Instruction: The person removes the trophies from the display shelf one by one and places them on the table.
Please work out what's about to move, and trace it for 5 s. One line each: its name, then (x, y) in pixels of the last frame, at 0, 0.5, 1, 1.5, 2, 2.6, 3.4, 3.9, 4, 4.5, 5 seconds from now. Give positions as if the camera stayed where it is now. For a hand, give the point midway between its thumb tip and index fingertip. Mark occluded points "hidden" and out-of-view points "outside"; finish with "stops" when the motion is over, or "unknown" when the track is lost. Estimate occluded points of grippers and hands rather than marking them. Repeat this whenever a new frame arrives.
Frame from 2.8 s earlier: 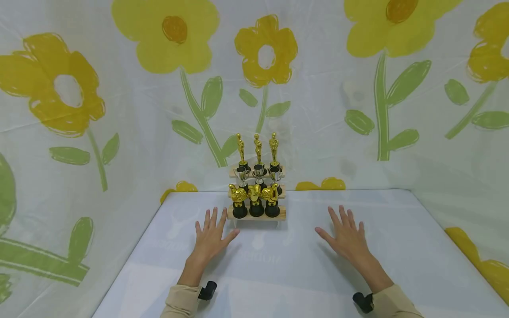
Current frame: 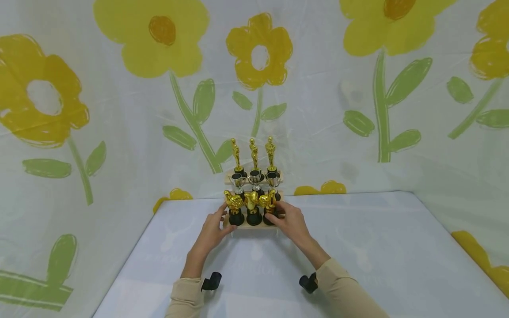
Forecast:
gold thumbs-up trophy: (269, 208) (269, 208) (275, 208) (292, 204) (298, 205) stops
right hand: (267, 212) (267, 212) (274, 210) (290, 207) (297, 208) (298, 212) (299, 210) (299, 210) (300, 210) (302, 205) (302, 198)

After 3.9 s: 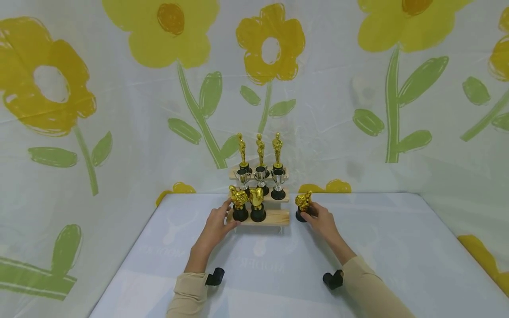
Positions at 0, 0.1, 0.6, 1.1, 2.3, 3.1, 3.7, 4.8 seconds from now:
right hand: (304, 208) (305, 208) (307, 204) (308, 197) (284, 198) (263, 205) (254, 208) (253, 209)

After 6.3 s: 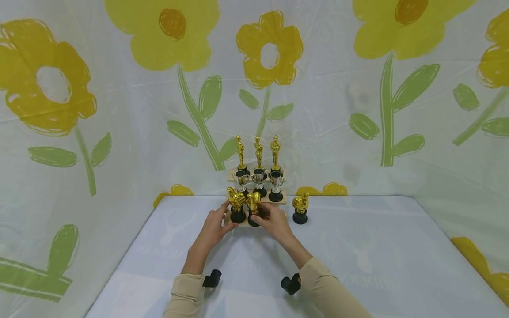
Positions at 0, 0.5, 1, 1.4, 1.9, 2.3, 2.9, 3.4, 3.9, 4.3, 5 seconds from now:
gold thumbs-up trophy: (254, 208) (257, 210) (267, 209) (279, 209) (296, 208) (309, 210) (318, 212) stops
right hand: (251, 211) (254, 213) (264, 212) (275, 214) (292, 213) (305, 212) (317, 214) stops

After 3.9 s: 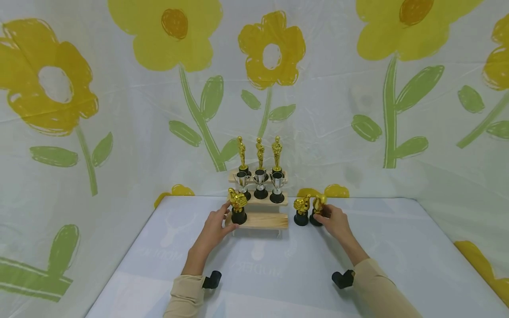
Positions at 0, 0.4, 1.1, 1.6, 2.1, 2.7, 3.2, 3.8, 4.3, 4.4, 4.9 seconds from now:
right hand: (317, 213) (317, 214) (318, 215) (318, 216) (318, 216) (317, 216) (318, 216) (320, 227) (307, 225) (304, 223) (287, 218)

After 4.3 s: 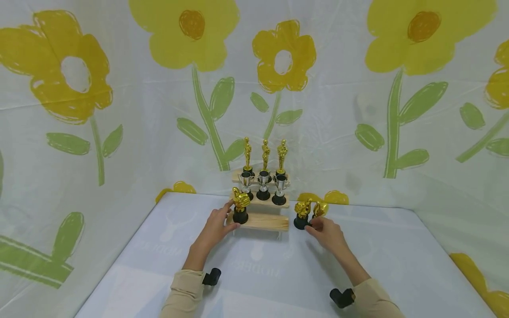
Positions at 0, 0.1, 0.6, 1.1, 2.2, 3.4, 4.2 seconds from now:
right hand: (308, 227) (305, 226) (289, 219) (266, 213) (239, 209) stops

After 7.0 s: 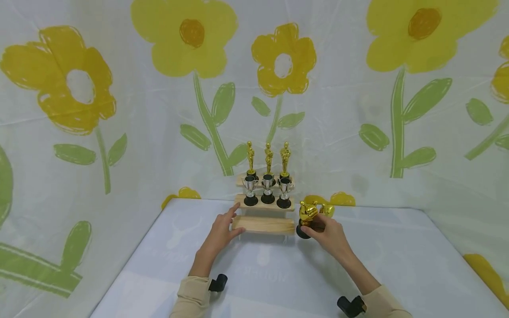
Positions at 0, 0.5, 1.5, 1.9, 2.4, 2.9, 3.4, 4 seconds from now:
gold thumbs-up trophy: (307, 219) (337, 219) (342, 220) stops
right hand: (302, 226) (333, 223) (341, 225) stops

